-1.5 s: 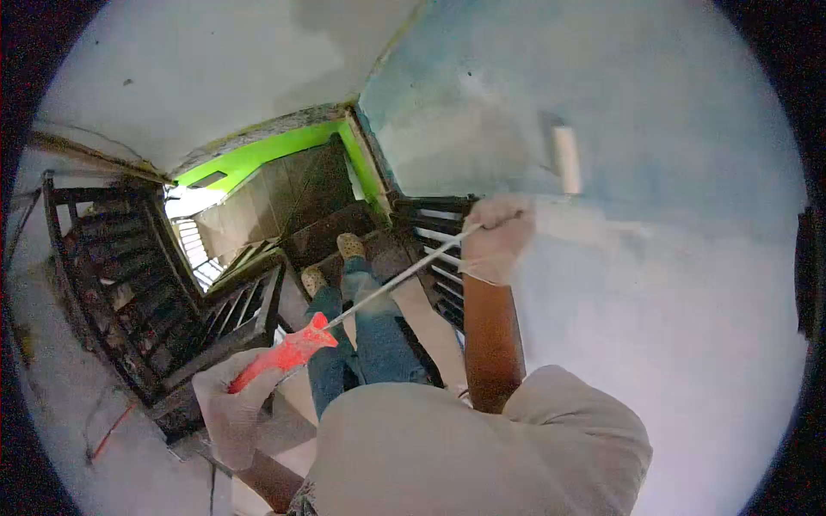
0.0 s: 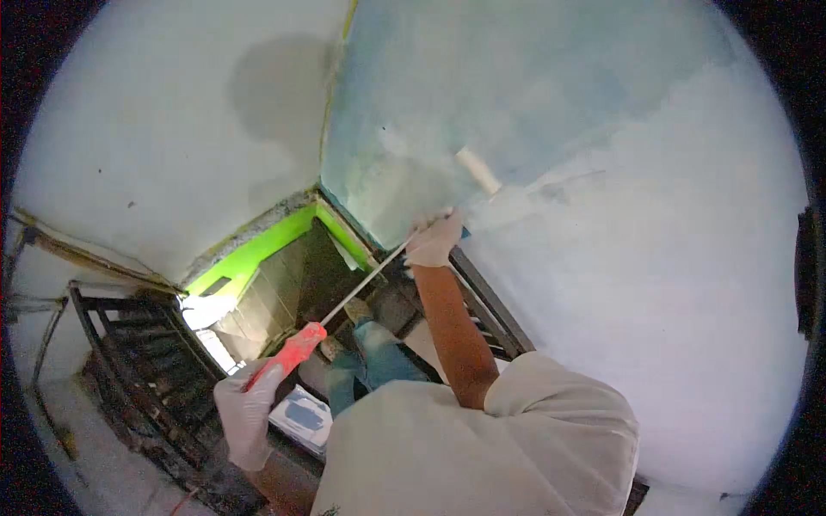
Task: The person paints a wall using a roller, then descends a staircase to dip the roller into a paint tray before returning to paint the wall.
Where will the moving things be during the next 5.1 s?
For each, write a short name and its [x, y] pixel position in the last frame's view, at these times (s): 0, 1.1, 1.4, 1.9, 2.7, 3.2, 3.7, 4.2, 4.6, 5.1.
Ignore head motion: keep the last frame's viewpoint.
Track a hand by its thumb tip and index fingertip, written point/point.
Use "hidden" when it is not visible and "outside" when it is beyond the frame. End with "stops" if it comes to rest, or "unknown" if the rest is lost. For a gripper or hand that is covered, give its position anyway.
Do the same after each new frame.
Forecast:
long paint roller with red handle: [382, 266] [424, 230] [601, 116] [431, 263] [415, 269] [441, 246] [387, 276] [409, 272] [510, 212] [725, 136]
left hand: [277, 371]/[278, 365] [294, 331]/[296, 335] [351, 245]/[349, 266] [333, 348]/[341, 364] [309, 359]/[312, 371] [283, 352]/[290, 366] [309, 346]/[306, 366] [323, 366]/[317, 386] [283, 382]/[292, 394] [459, 239]/[419, 282]
right hand: [466, 203]/[452, 214] [511, 171]/[493, 186] [705, 85]/[690, 94] [506, 202]/[486, 213] [486, 211]/[469, 224] [532, 185]/[517, 204] [436, 229]/[427, 236] [454, 227]/[444, 231] [581, 163]/[565, 183] unknown

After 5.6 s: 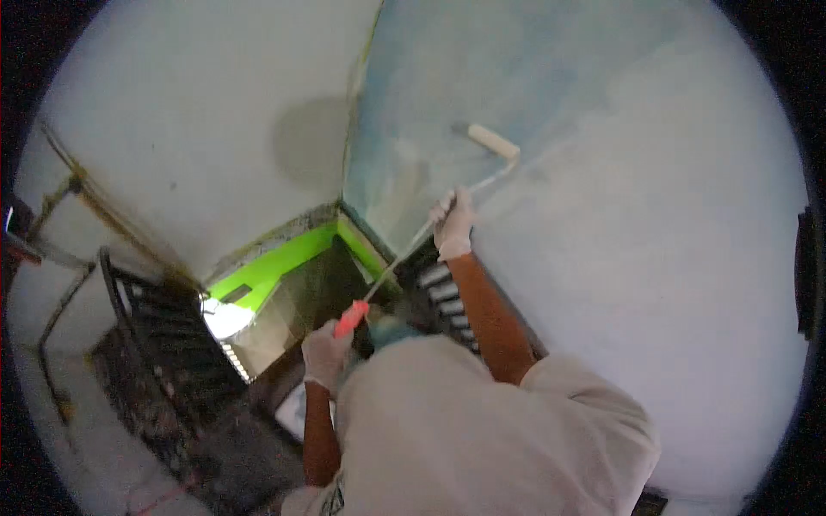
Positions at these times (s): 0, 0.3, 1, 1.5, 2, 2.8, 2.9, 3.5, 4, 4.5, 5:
long paint roller with red handle: [413, 245] [370, 282] [360, 294] [357, 297] [358, 269] [356, 256] [356, 254] [354, 249] [352, 248] [343, 245] [338, 243]
left hand: [350, 331]/[339, 334] [343, 360]/[335, 368] [367, 332]/[363, 337] [347, 338]/[340, 347] [350, 298]/[340, 302] [340, 258]/[332, 257] [339, 258]/[332, 258] [331, 253]/[324, 252] [311, 282]/[307, 268] [302, 277]/[296, 267] [301, 268]/[296, 261]
right hand: [459, 187]/[454, 200] [347, 300]/[348, 313] [354, 302]/[357, 308] [357, 294]/[355, 299] [363, 255]/[359, 259] [377, 250]/[374, 251] [381, 246]/[376, 250] [378, 242]/[380, 244] [377, 236]/[374, 240] [372, 226]/[371, 232] [371, 223]/[367, 226]

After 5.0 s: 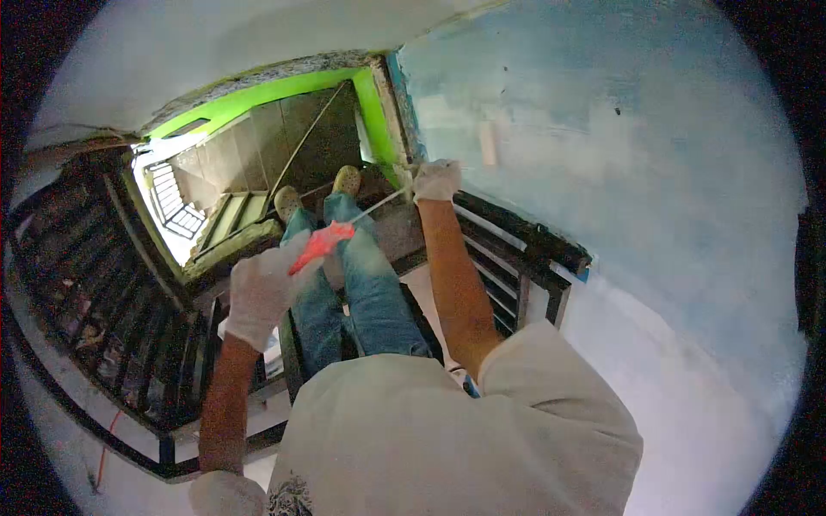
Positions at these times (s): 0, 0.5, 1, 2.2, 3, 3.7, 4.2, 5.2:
long paint roller with red handle: [394, 196] [458, 207] [424, 183] [464, 153] [438, 123] [380, 127] [375, 121] [367, 129]
left hand: [315, 264]/[304, 234] [314, 277]/[311, 242] [280, 261]/[270, 225] [273, 245]/[245, 238] [256, 208]/[230, 206] [348, 141]/[327, 147] [335, 146]/[314, 144] [323, 158]/[308, 156]
right hand: [452, 158]/[446, 164] [567, 179]/[544, 183] [511, 159]/[495, 164] [569, 138]/[542, 141] [536, 113]/[512, 123] [406, 116]/[406, 126] [406, 113]/[407, 125] [383, 120]/[390, 130]

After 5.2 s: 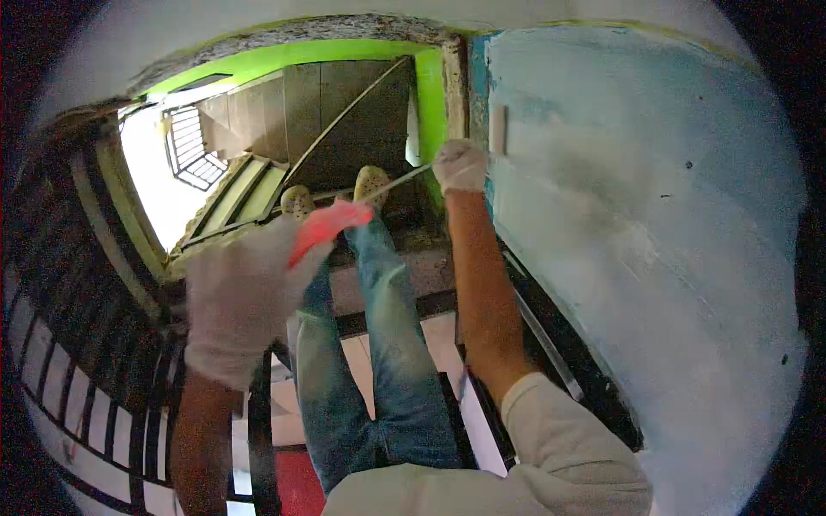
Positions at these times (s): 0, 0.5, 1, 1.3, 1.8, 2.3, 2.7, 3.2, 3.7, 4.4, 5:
long paint roller with red handle: [417, 172] [423, 199] [426, 239] [425, 190] [409, 235] [439, 259] [437, 220] [429, 235] [462, 360] [422, 254] [559, 507]
left hand: [311, 254]/[284, 241] [273, 303]/[243, 292] [254, 346]/[226, 329] [320, 290]/[293, 280] [246, 377]/[228, 339] [266, 358]/[258, 325] [362, 309]/[343, 285] [294, 337]/[276, 300] [248, 362]/[241, 330] [297, 340]/[290, 312] [308, 485]/[309, 458]
right hand: [446, 143]/[453, 162] [494, 160]/[489, 172] [507, 179]/[504, 205] [468, 148]/[472, 165] [468, 181]/[469, 206] [499, 210]/[496, 238] [475, 171]/[474, 189] [477, 194]/[476, 215] [621, 335]/[587, 372] [479, 212]/[471, 233] [670, 491]/[631, 515]

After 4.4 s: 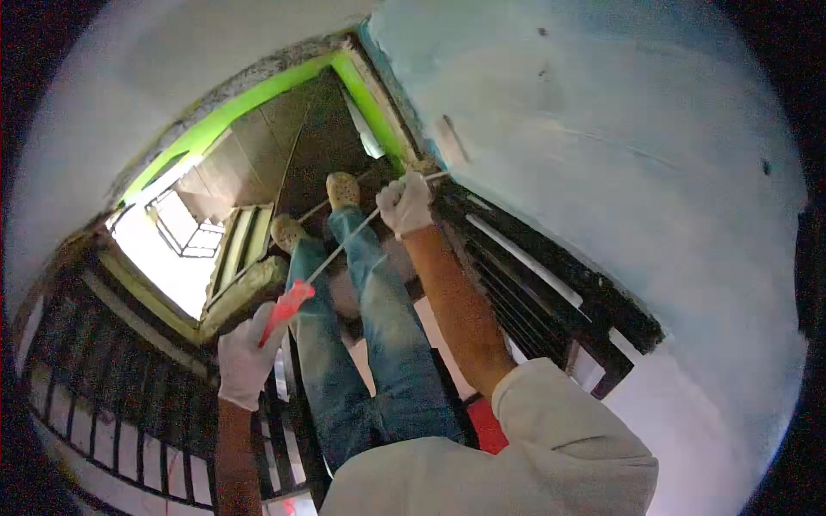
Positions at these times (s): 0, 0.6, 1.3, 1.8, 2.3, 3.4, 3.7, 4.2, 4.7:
long paint roller with red handle: [363, 226] [523, 412] [349, 286] [322, 148] [338, 153] [310, 184] [338, 153] [342, 357] outside
left hand: [283, 325]/[271, 305] [312, 435]/[304, 408] [273, 395]/[259, 388] [263, 239]/[247, 235] [266, 255]/[246, 258] [197, 355]/[179, 330] [228, 315]/[209, 311] [181, 443]/[164, 410] outside
right hand: [411, 172]/[411, 193] [669, 377]/[629, 415] [417, 197]/[409, 221] [336, 120]/[344, 128] [362, 111]/[371, 118] [373, 112]/[385, 124] [381, 116]/[387, 119] [573, 165]/[565, 228] outside

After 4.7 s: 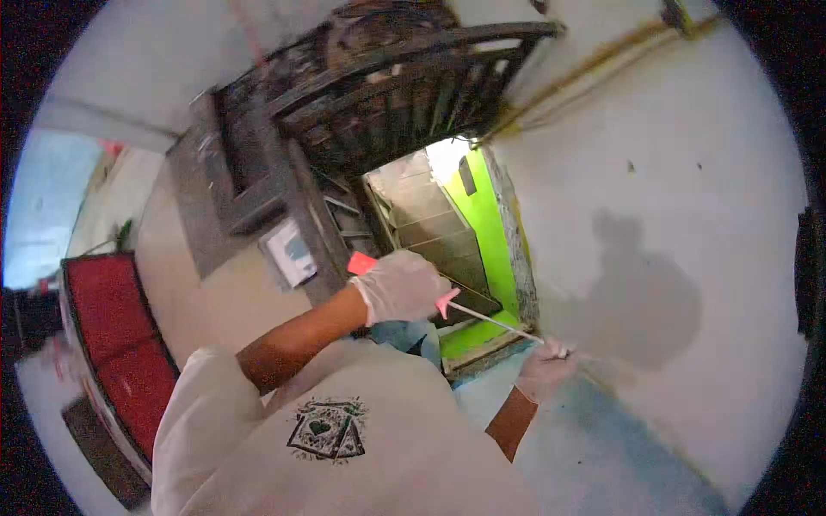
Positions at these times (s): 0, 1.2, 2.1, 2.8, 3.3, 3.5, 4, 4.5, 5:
long paint roller with red handle: [506, 326] [316, 313] [322, 272] [313, 276] [323, 273] [319, 271] [293, 274] [303, 270] [298, 266]
left hand: [440, 302]/[425, 294] [342, 339]/[347, 348] [353, 298]/[360, 308] [342, 301]/[347, 310] [341, 271]/[350, 279] [335, 267]/[342, 269] [304, 264]/[309, 263] [313, 261]/[321, 257] [310, 257]/[316, 256]
right hand: [577, 347]/[567, 354] [326, 291]/[338, 269] [348, 286]/[364, 261] [342, 287]/[352, 256] [325, 290]/[341, 266] [320, 292]/[341, 265] [331, 292]/[351, 262] [329, 289]/[346, 258] [329, 288]/[345, 255]

